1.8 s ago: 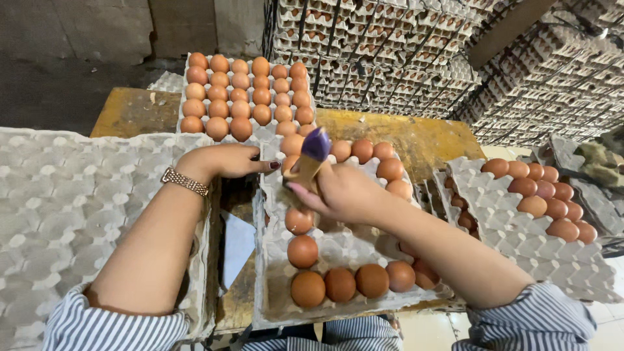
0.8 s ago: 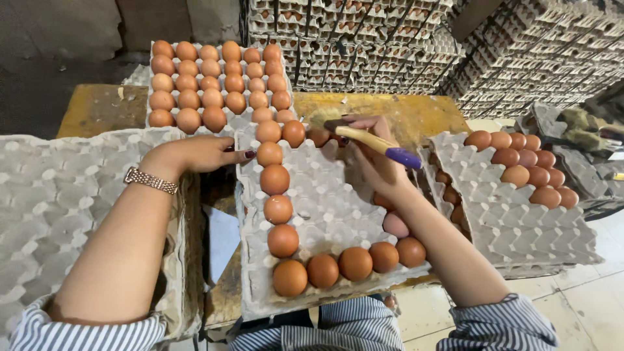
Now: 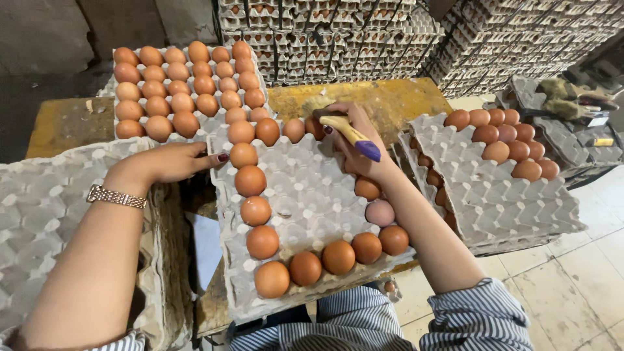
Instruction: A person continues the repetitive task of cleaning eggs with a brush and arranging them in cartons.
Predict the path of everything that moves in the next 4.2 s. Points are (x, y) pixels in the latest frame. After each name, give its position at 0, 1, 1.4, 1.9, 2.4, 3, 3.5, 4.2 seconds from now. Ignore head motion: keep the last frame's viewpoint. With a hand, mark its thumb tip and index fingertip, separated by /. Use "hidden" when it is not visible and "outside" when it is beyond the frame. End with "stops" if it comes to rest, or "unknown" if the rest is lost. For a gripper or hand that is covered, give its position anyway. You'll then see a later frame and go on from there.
wooden brush with purple tip: (341, 128) (417, 201) (429, 195) stops
brown egg: (527, 171) (527, 171) (527, 171) (531, 171) (551, 157) (358, 214) stops
brown egg: (548, 169) (548, 169) (548, 169) (551, 169) (573, 151) (348, 188) stops
left hand: (231, 164)/(206, 175) (225, 166)/(216, 170) (218, 167)/(193, 180) (221, 167)/(211, 174) (224, 166)/(204, 176) (229, 164)/(202, 178) (228, 164)/(203, 177) (229, 164)/(226, 163)
right hand: (329, 135)/(334, 116) (407, 215)/(414, 215) (443, 236)/(441, 215) (516, 181)/(537, 174) (537, 170)/(557, 159) (373, 230)/(354, 202) (380, 224)/(359, 204) (466, 158)/(461, 132)

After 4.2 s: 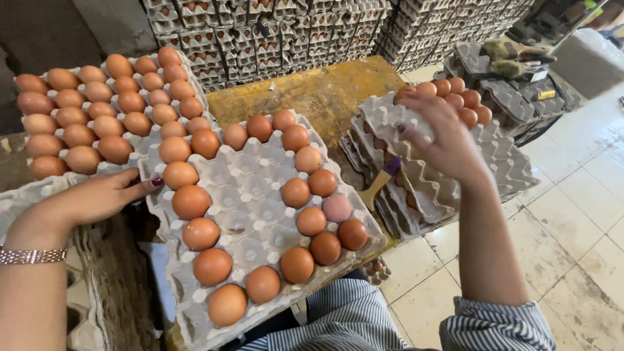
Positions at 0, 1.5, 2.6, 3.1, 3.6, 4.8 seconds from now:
light tan egg: hidden (304, 145) (280, 169) (284, 166) stops
brown egg: (467, 118) (286, 132) (272, 144) stops
brown egg: (405, 95) (405, 95) (405, 95) (409, 93) (406, 92) (245, 154)
left hand: (162, 188)/(163, 185) (160, 189)/(138, 207) (251, 152)/(258, 130) unknown
right hand: (407, 139)/(398, 113) (314, 159)/(299, 136) (300, 190)/(296, 190) (403, 104)/(408, 96) (397, 98)/(416, 91) (379, 118)/(379, 99)

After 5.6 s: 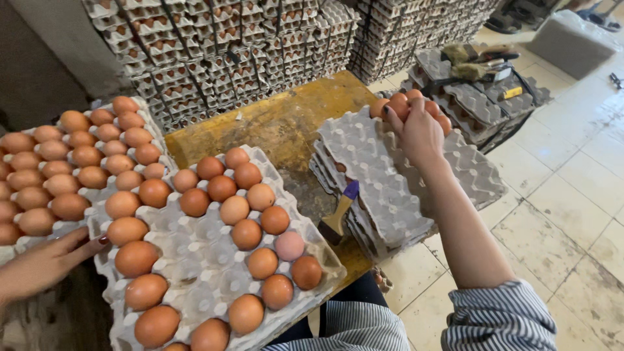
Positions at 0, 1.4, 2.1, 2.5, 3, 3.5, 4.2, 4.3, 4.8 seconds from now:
reddish brown egg: (396, 111) (201, 221) stops
brown egg: (431, 107) (431, 107) (427, 108) (415, 87) (207, 251) (211, 249) stops
brown egg: (443, 125) (443, 125) (433, 116) (427, 111) (339, 169) (217, 249) (226, 279) stops
left hand: (103, 245)/(111, 237) (108, 243)/(103, 253) (109, 244)/(111, 243) (111, 241)/(90, 261) (112, 239)/(96, 255) (112, 238)/(98, 253) (111, 238)/(94, 256) (111, 239)/(101, 244) (210, 236)/(209, 228)
right hand: (387, 117)/(409, 115) (354, 157)/(358, 136) (422, 109)/(436, 112) (420, 86)/(427, 101) (210, 272)/(201, 242) (184, 291)/(196, 271) (218, 320)/(206, 263) (214, 321)/(206, 262) (315, 262)/(309, 232)

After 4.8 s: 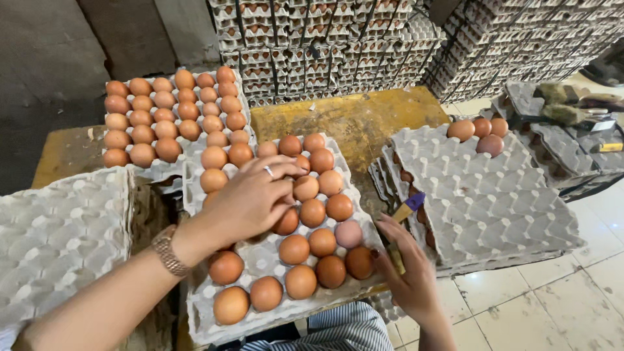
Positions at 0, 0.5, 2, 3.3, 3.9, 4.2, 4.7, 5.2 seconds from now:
light tan egg: (461, 130) (461, 130) (480, 106) (256, 136) (212, 165) (188, 145) (223, 174) (258, 255)
brown egg: (481, 127) (481, 127) (481, 127) (275, 141) (247, 175) stops
brown egg: (498, 127) (498, 127) (498, 127) (378, 138) (257, 197) (251, 203) stops
pinkish egg: (489, 145) (489, 145) hidden hidden hidden (262, 195) (257, 229) (257, 229)
left hand: (296, 208)/(294, 201) (323, 215)/(322, 167) (496, 97)/(487, 103) (286, 160)/(274, 136) (236, 170)/(227, 166) (202, 162)/(191, 137) (243, 199)/(229, 164) (260, 288)/(276, 260)
right hand: (380, 259)/(381, 230) (425, 273)/(422, 247) (532, 123)/(536, 126) (385, 155)/(385, 134) (264, 217)/(260, 189) (247, 229)/(226, 195) (275, 258)/(259, 228) (372, 241)/(361, 234)

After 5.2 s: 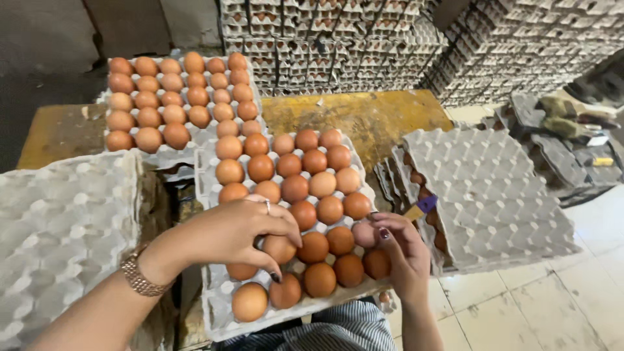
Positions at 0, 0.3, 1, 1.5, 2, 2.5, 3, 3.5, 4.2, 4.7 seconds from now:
wooden brush with purple tip: (415, 213) (415, 213) (415, 213) (409, 218) (433, 192) (337, 218) (424, 283) (350, 266) (443, 213) (435, 207)
left hand: (282, 282)/(299, 254) (278, 280)/(286, 260) (205, 143)/(171, 117) (206, 145)/(170, 121) (235, 155)/(217, 134) (229, 145)/(212, 135) (212, 135)/(195, 124) (213, 140)/(194, 129) (237, 149)/(224, 137) (229, 144)/(228, 139)
right hand: (391, 238)/(381, 231) (435, 252)/(431, 247) (407, 253)/(396, 235) (385, 249)/(387, 232) (392, 214)/(417, 182) (341, 242)/(323, 248) (374, 278)/(371, 317) (330, 296)/(366, 297) (413, 229)/(440, 211) (408, 214)/(430, 201)

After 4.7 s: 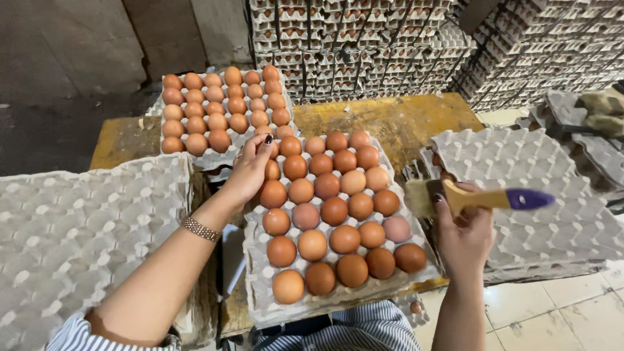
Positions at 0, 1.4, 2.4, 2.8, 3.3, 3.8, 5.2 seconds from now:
wooden brush with purple tip: (470, 199) (421, 188) (548, 255) outside (558, 277) (564, 241) (459, 230)
grey cardboard egg tray: (527, 187) (527, 187) (527, 187) (527, 187) (530, 195) (487, 146) (328, 216)
left hand: (273, 142)/(270, 139) (285, 144)/(262, 131) (286, 162)/(267, 140) (280, 162)/(267, 142) (283, 163)/(266, 142) (253, 125)/(243, 120) (248, 145)/(245, 132)
right hand: (443, 206)/(465, 193) (395, 202)/(408, 191) (508, 232)/(530, 241) outside (549, 252)/(569, 265) (540, 223)/(557, 220) (435, 230)/(428, 211)

